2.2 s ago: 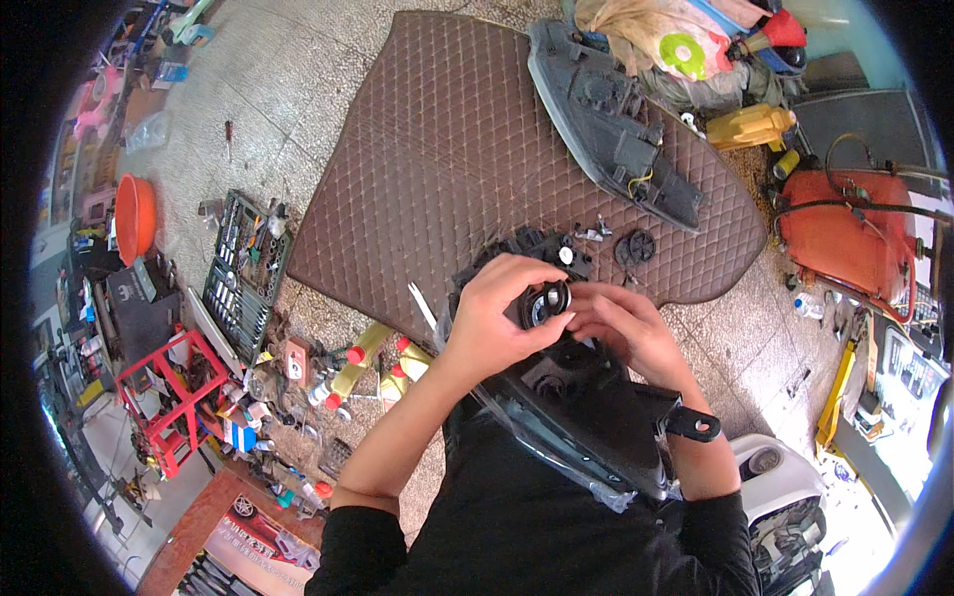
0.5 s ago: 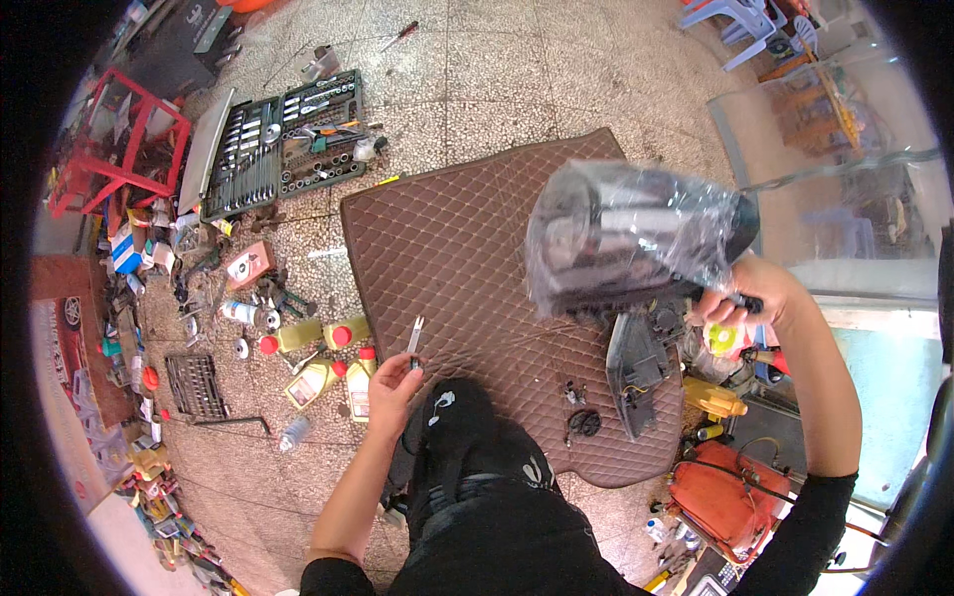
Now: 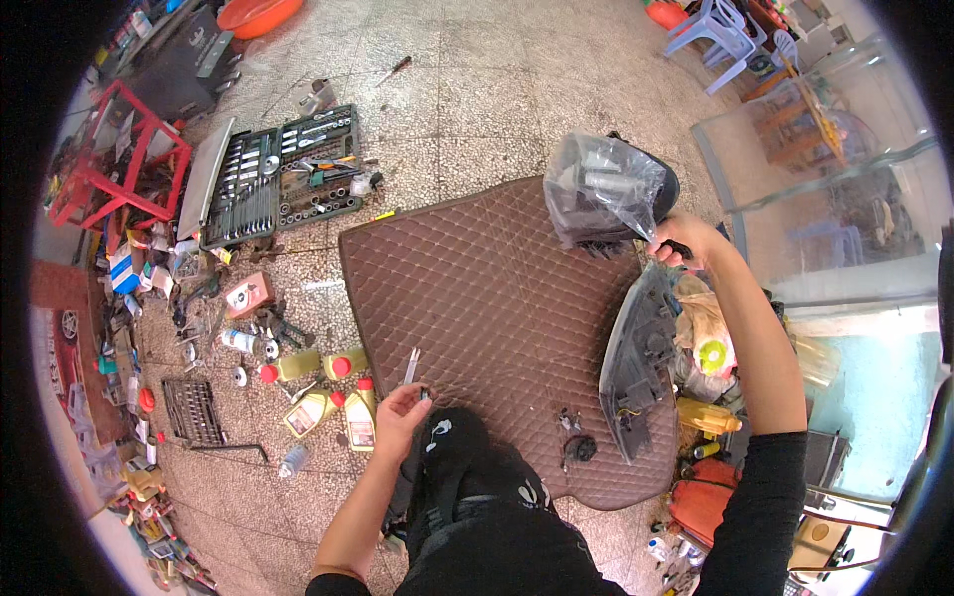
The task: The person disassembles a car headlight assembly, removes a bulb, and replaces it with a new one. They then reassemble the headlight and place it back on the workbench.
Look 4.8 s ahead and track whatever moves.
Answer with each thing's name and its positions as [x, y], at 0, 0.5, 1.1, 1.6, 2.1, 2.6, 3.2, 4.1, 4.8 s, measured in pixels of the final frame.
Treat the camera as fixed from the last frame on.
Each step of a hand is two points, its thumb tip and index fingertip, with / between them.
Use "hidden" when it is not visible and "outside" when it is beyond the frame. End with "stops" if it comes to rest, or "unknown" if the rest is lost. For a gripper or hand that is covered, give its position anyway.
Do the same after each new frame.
black headlight assembly with plastic film: [608, 194] [526, 317] [511, 341] [509, 331] [551, 324] stops
headlight bulb with round black base: [422, 395] [449, 364] [477, 398] [477, 428] hidden hidden hidden hidden [208, 50]
left hand: [430, 404]/[426, 386] [441, 366]/[448, 357] [469, 395]/[473, 395] [469, 425]/[474, 421] [375, 422]/[381, 410] [282, 426]/[286, 419] [364, 506]/[361, 483] [194, 488]/[197, 477] [215, 46]/[214, 45]
right hand: [648, 250]/[648, 240] [566, 409]/[570, 358] [531, 447]/[533, 413] [530, 441]/[532, 415] [529, 508]/[546, 500] [530, 506]/[544, 500] [498, 585]/[505, 580] [561, 584]/[562, 575] [580, 108]/[587, 111]

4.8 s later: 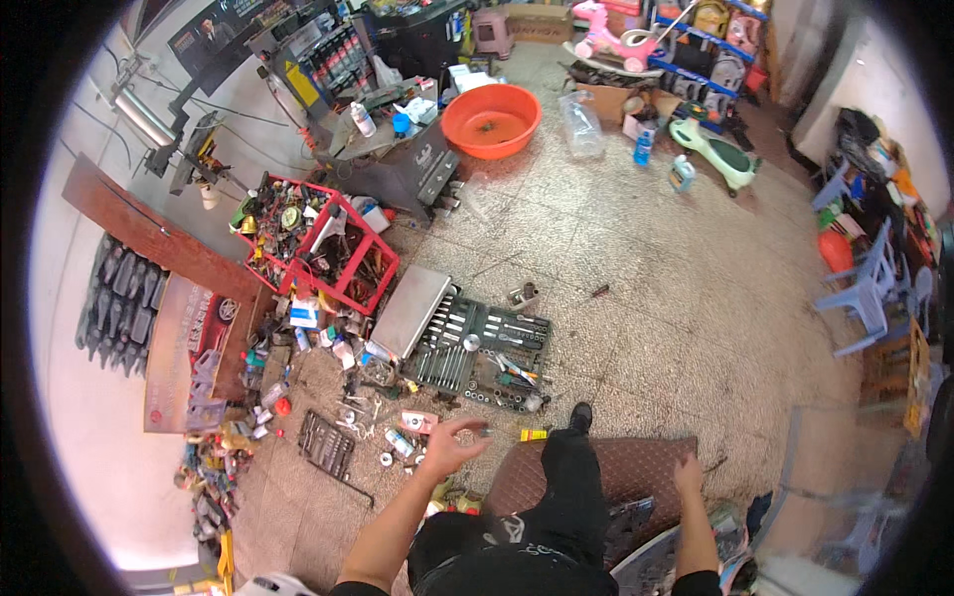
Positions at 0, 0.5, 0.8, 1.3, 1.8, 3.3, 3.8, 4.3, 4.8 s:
headlight bulb with round black base: [480, 434] [711, 283] [751, 183] [750, 94] [728, 47] [717, 37] [715, 37] [711, 39] [707, 39]
black bulb retaining ring: hidden [723, 277] [758, 182] [754, 94] [730, 46] [719, 37] [719, 36] [713, 38] [710, 38]
left hand: [487, 443]/[483, 424] [733, 288]/[733, 237] [760, 192]/[761, 139] [754, 100]/[747, 63] [737, 57]/[719, 29] [724, 49]/[718, 29] [727, 50]/[709, 28] [727, 50]/[700, 35] [720, 52]/[699, 34]
right hand: [673, 471]/[679, 467] [729, 290]/[703, 276] [772, 192]/[744, 187] [761, 100]/[738, 101] [740, 50]/[718, 46] [728, 43]/[706, 28] [729, 45]/[705, 25] [726, 45]/[701, 25] [718, 41]/[699, 27]

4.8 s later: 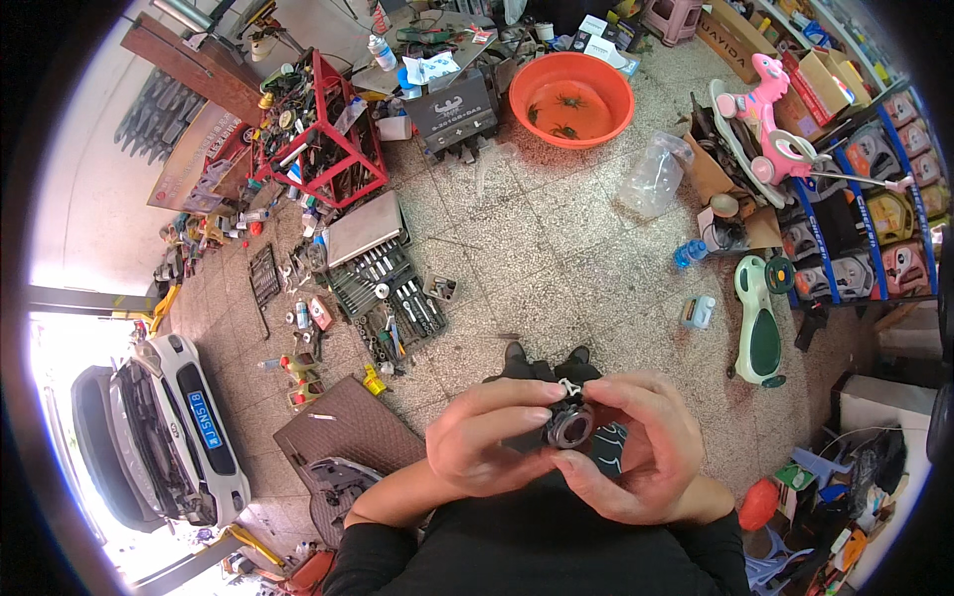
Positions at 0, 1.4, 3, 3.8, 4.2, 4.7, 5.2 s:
headlight bulb with round black base: [558, 423] [564, 431] [563, 426] [561, 441] [561, 444] stops
black bulb retaining ring: [571, 426] [610, 407] [576, 425] [573, 442] [574, 445] [570, 449] [579, 440]
left hand: [570, 449]/[538, 407] [578, 455]/[545, 415] [570, 446]/[546, 421] [552, 451]/[540, 444] [546, 459]/[544, 451] [543, 462]/[537, 455] [552, 470]/[540, 435]
right hand: [562, 452]/[592, 387] [645, 405]/[581, 385] [576, 453]/[580, 396] [568, 465]/[575, 416] [571, 469]/[577, 419] [564, 471]/[569, 422] [564, 460]/[582, 425]

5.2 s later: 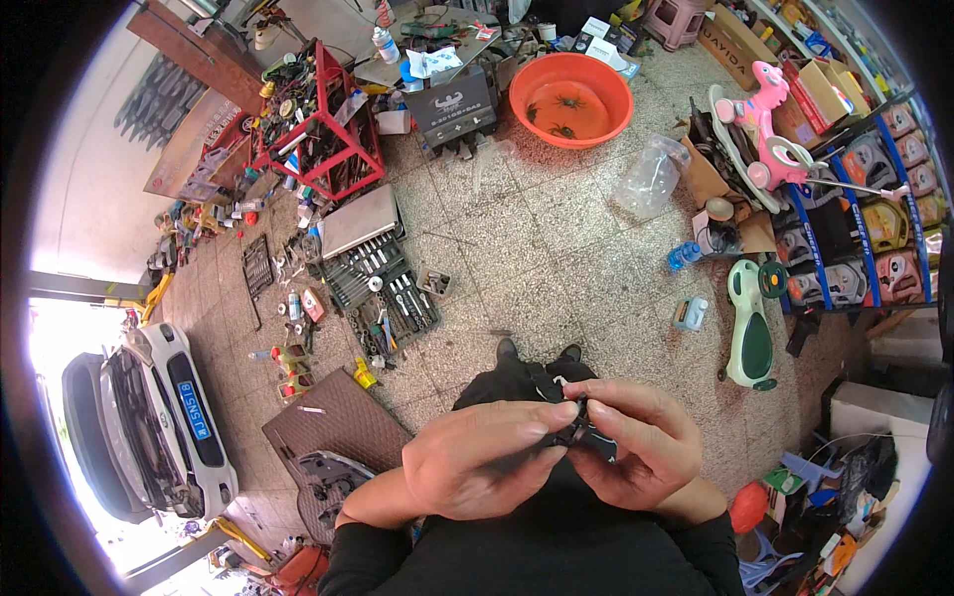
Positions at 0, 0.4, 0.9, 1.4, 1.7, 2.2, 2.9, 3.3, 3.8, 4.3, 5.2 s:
black bulb retaining ring: [580, 422] [580, 422] [582, 422] [581, 428] [580, 432] [583, 430] [591, 432] [593, 427] [589, 427] [584, 425] [573, 447]
left hand: [552, 453]/[543, 412] [557, 451]/[545, 408] [550, 447]/[546, 415] [549, 452]/[545, 434] [556, 461]/[545, 440] [560, 462]/[549, 441] [566, 459]/[556, 442] [572, 456]/[554, 441] [569, 456]/[551, 437] [560, 457]/[551, 423] [549, 454]/[555, 427]
right hand: [564, 443]/[584, 404] [563, 445]/[586, 406] [561, 446]/[587, 408] [558, 452]/[584, 420] [555, 456]/[580, 424] [555, 455]/[583, 422] [562, 453]/[590, 432] [567, 450]/[590, 427] stops

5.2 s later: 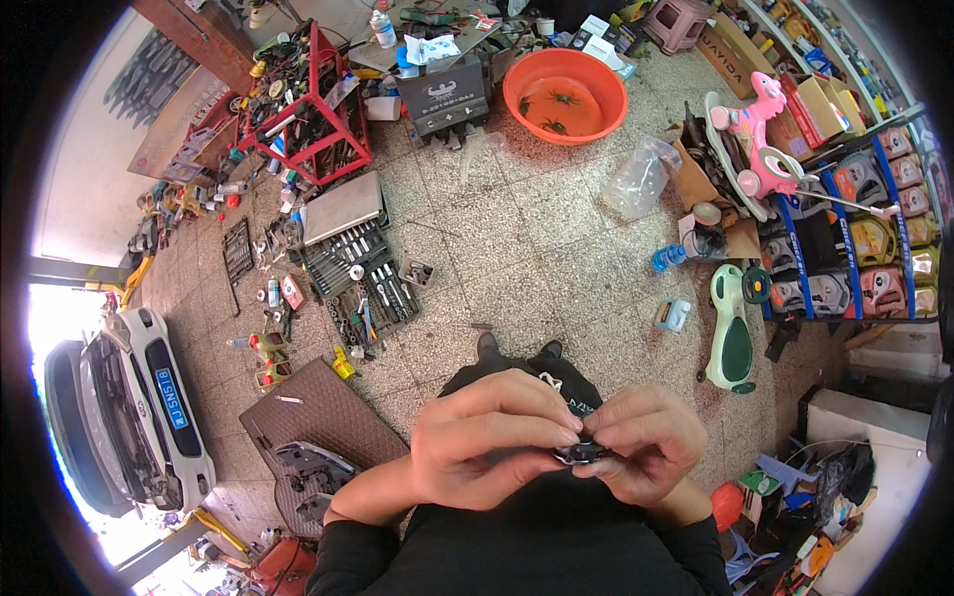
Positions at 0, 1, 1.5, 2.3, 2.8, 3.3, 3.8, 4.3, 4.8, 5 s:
headlight bulb with round black base: [577, 450] [576, 462] [577, 464] [574, 463] [571, 461] [571, 454] [570, 448] [560, 406] [559, 408] [549, 410]
black bulb retaining ring: [583, 456] [581, 468] [581, 470] [578, 469] [575, 467] [578, 459] [583, 453] [570, 402] stops
left hand: [561, 464]/[567, 436] [564, 473]/[566, 448] [565, 475]/[563, 449] [569, 473]/[564, 440] [565, 476]/[560, 440] [564, 471]/[558, 436] [557, 457]/[566, 448] [548, 413]/[555, 396] [556, 420]/[557, 383] [561, 434]/[560, 383]
right hand: [565, 468]/[594, 433] [562, 474]/[593, 445] [561, 479]/[592, 447] [557, 477]/[591, 444] [556, 474]/[592, 444] [561, 467]/[590, 440] [563, 463]/[590, 435] [572, 425]/[581, 400] [587, 412]/[585, 392] [590, 408]/[588, 389]

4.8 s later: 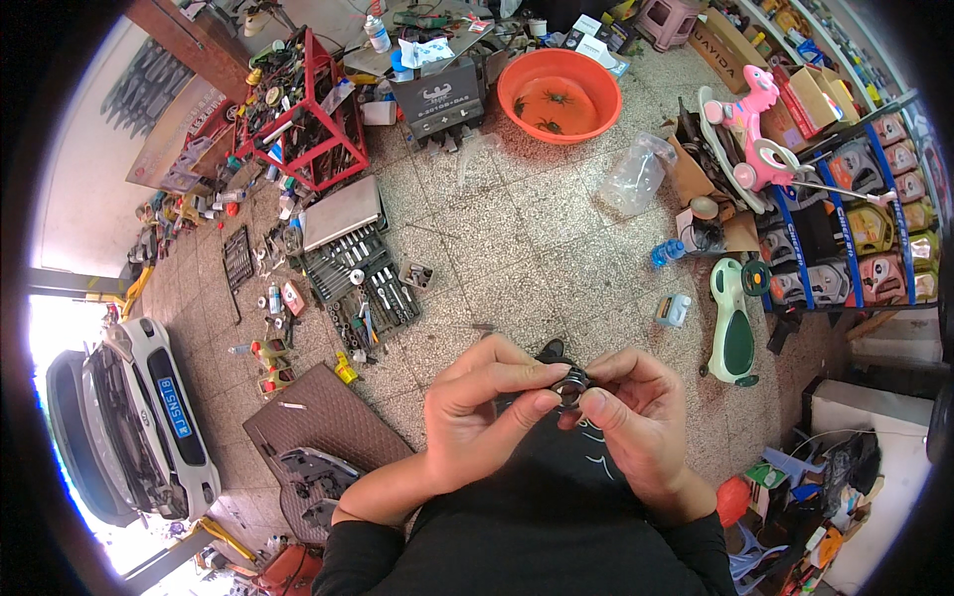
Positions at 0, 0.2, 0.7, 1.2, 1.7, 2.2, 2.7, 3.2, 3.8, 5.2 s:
headlight bulb with round black base: [560, 395] [550, 397] [514, 358] [449, 311] [441, 176] [420, 76] [372, 77] [384, 83] [370, 110] hidden
black bulb retaining ring: [572, 387] [569, 388] [530, 350] [452, 294] [439, 156] [426, 57] [408, 47] [402, 77] [392, 66] hidden
left hand: [557, 407]/[557, 369] [563, 422]/[561, 369] [530, 369]/[526, 327] [461, 313]/[445, 276] [449, 182]/[432, 145] [425, 65]/[413, 53] [382, 76]/[374, 71] [385, 87]/[382, 80] [376, 108]/[372, 108] [623, 123]/[621, 126]
right hand: [588, 397]/[586, 378] [591, 394]/[589, 376] [561, 347]/[553, 340] [488, 290]/[482, 289] [464, 164]/[461, 167] [443, 64]/[442, 70] [417, 46]/[420, 50] [409, 76]/[414, 78] [409, 59]/[412, 62] outside

